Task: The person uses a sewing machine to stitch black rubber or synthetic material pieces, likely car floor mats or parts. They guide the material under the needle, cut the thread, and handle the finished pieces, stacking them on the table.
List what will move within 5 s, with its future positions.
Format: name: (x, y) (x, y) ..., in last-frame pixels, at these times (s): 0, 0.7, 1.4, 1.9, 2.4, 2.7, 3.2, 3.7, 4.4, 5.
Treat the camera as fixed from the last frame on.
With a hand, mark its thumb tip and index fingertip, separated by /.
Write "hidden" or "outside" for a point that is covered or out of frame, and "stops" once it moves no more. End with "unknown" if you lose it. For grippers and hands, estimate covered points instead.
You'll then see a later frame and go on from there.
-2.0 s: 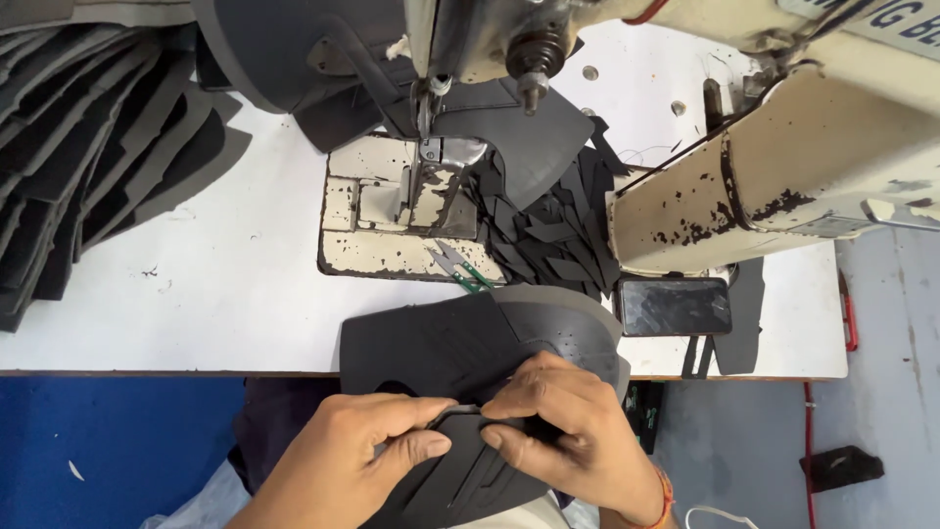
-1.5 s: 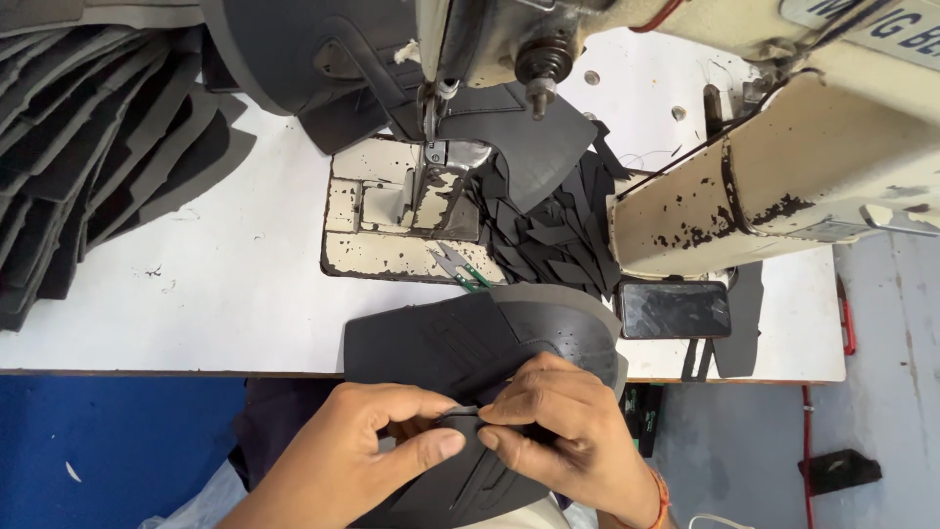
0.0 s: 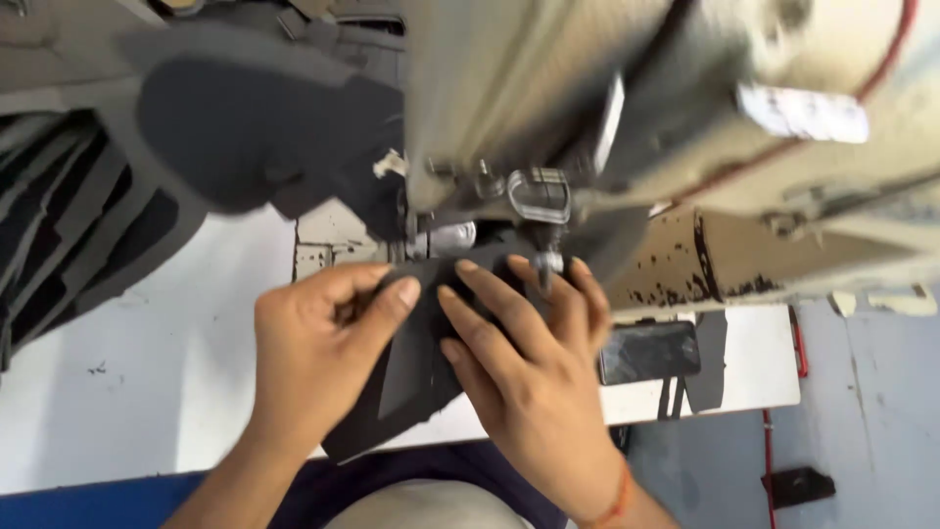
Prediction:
black shoe upper piece: (441, 323) (429, 308) (448, 298) (422, 311) (424, 301) (410, 298) (412, 276) (394, 276) (345, 161) (354, 169)
cream reverse-stitch lever: (881, 301) (881, 301) (835, 334) (909, 325) stops
left hand: (415, 286)/(412, 277) (401, 252)/(402, 249) (400, 262)/(399, 249) (397, 264)/(394, 251) (403, 257)/(401, 239) (398, 291)/(397, 267) (401, 255)/(403, 240) (399, 222)/(401, 215) (385, 217)/(362, 194) (411, 192)/(416, 168)
right hand: (449, 344)/(445, 289) (446, 303)/(436, 252) (713, 313)/(815, 323) (423, 331)/(445, 289) (418, 325)/(439, 277) (419, 323)/(435, 275) (436, 303)/(445, 248) (440, 264)/(437, 257) (445, 303)/(465, 237) (426, 296)/(469, 231)

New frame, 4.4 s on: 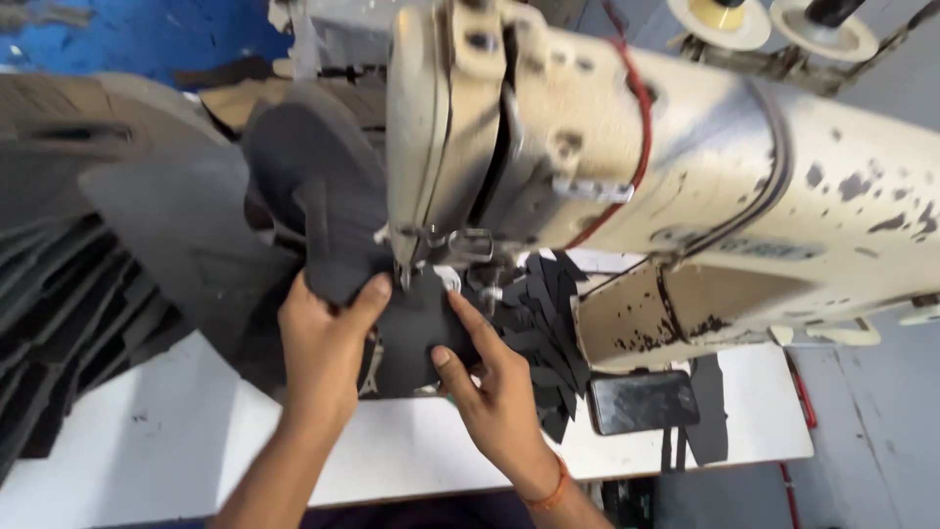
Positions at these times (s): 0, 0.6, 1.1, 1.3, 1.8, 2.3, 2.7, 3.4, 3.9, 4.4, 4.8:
black shoe upper piece: (345, 242) (353, 248) (350, 238) (334, 242) (320, 322) (320, 322) (320, 322) (320, 322) (389, 375) (389, 372) (385, 368)
black shoe upper piece: (206, 250) (206, 250) (206, 250) (206, 250) (252, 421) (273, 427) (273, 430) (322, 186) stops
green thread snips: (460, 408) (460, 408) (460, 408) (460, 408) (452, 399) (346, 405) (356, 411) (448, 415) (454, 406) stops
left hand: (379, 284)/(360, 267) (400, 262)/(405, 242) (395, 255)/(404, 243) (371, 277)/(379, 304) (245, 445)/(224, 420) (296, 458)/(276, 469) (297, 467)/(285, 457) (225, 170)/(213, 159) (395, 321)/(371, 310) (401, 311)/(397, 306) (399, 299)/(384, 281)
right hand: (433, 353)/(448, 296) (416, 348)/(450, 291) (412, 343)/(449, 286) (450, 362)/(471, 316) (456, 406)/(453, 391) (349, 415)/(365, 434) (366, 421)/(373, 443) (436, 425)/(445, 410) (442, 349)/(433, 312) (437, 352)/(440, 307) (439, 370)/(438, 325)

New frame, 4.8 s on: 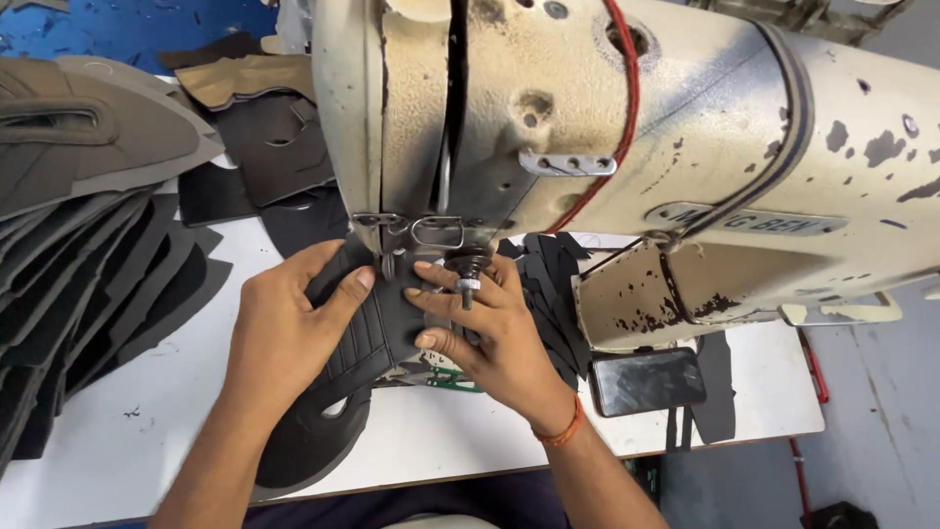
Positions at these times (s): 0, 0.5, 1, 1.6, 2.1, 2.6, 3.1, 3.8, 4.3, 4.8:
black shoe upper piece: (360, 345) (357, 330) (362, 299) (258, 276) (267, 221) (258, 196) (270, 208) (265, 224) (253, 225) (233, 229)
cream reverse-stitch lever: (840, 312) (840, 312) (840, 312) (840, 312) (840, 312) (840, 312) (841, 318) (867, 333) stops
left hand: (370, 272)/(356, 254) (358, 258)/(358, 243) (364, 282)/(353, 271) (366, 285)/(373, 310) (360, 261)/(372, 264) (357, 253)/(367, 239) (361, 252)/(377, 259) (292, 306)/(282, 277) (336, 366)/(332, 354) (357, 240)/(360, 268)
right hand: (416, 346)/(413, 299) (416, 334)/(430, 289) (399, 310)/(417, 259) (396, 311)/(408, 268) (461, 328)/(404, 278) (758, 292)/(800, 310) (724, 312)/(796, 311) (461, 273)/(476, 246) outside outside

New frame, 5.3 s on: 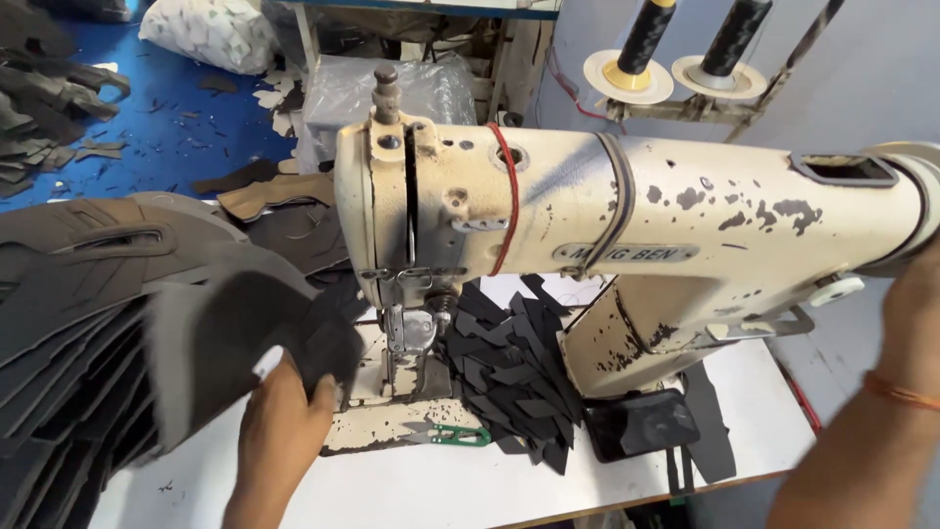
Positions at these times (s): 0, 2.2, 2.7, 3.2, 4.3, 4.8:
black shoe upper piece: (257, 335) (339, 339) stops
black shoe upper piece: hidden (36, 267) (32, 281) outside outside outside
stack of black shoe uppers: (81, 345) (66, 366) (74, 355) (25, 376) (39, 349) (22, 386)
left hand: (329, 375)/(305, 375) (124, 372)/(56, 294) (81, 381)/(16, 356) (131, 359)/(37, 291) (104, 389)/outside (121, 449)/(14, 380)

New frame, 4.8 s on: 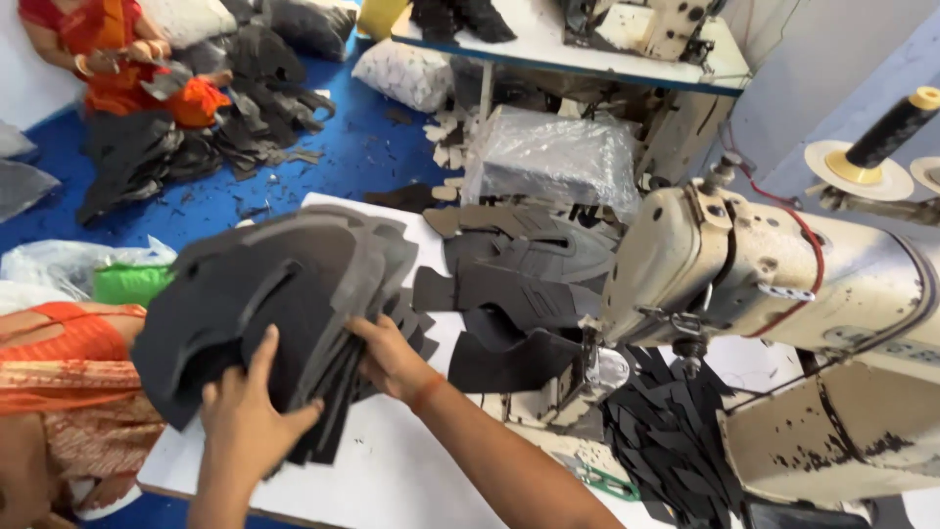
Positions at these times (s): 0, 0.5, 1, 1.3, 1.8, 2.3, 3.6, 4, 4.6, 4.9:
black shoe upper piece: (257, 294) (276, 318) (224, 313) (476, 462) (474, 485) outside outside outside outside (688, 459)
stack of black shoe uppers: (279, 331) (300, 342) (345, 337) stops
left hand: (318, 404)/(270, 325) (340, 393)/(290, 347) (272, 375)/(184, 318) (409, 488)/(376, 444) outside outside outside outside outside (649, 498)/(634, 487)
right hand: (348, 319)/(344, 317) (428, 484)/(427, 457) outside/(481, 508) outside/(540, 493) (692, 476)/(692, 459) (749, 467)/(752, 450) outside outside outside (673, 518)/(680, 483)

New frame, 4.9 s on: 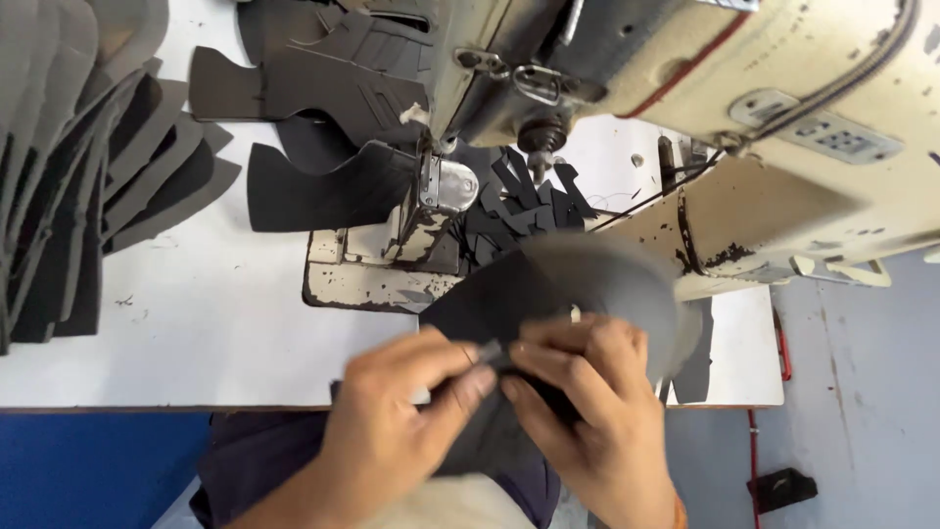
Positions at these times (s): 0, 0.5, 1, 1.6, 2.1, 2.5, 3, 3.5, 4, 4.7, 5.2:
black shoe upper piece: (529, 331) (423, 290) (424, 293) (419, 294) (437, 262) (443, 262) (433, 262) (437, 256) (426, 253) (420, 242) (404, 233)
cream reverse-stitch lever: (840, 270) (840, 270) (840, 270) (840, 270) (840, 270) (804, 304) (847, 281) stops
left hand: (483, 371)/(469, 358) (427, 224)/(427, 220) (421, 227)/(420, 235) (416, 221)/(418, 213) (411, 231)/(410, 221) (407, 226)/(405, 215) (417, 228)/(416, 218) (421, 220)/(419, 204) (421, 239)/(419, 223) (420, 203)/(421, 173) (418, 203)/(425, 200)
right hand: (509, 389)/(520, 353) (449, 265)/(453, 222) (454, 269)/(459, 225) (450, 260)/(455, 220) (496, 291)/(499, 258) (718, 294)/(789, 293) (421, 290)/(440, 248) (430, 275)/(460, 244) (444, 268)/(463, 234) (448, 244)/(466, 215) (449, 233)/(454, 218)

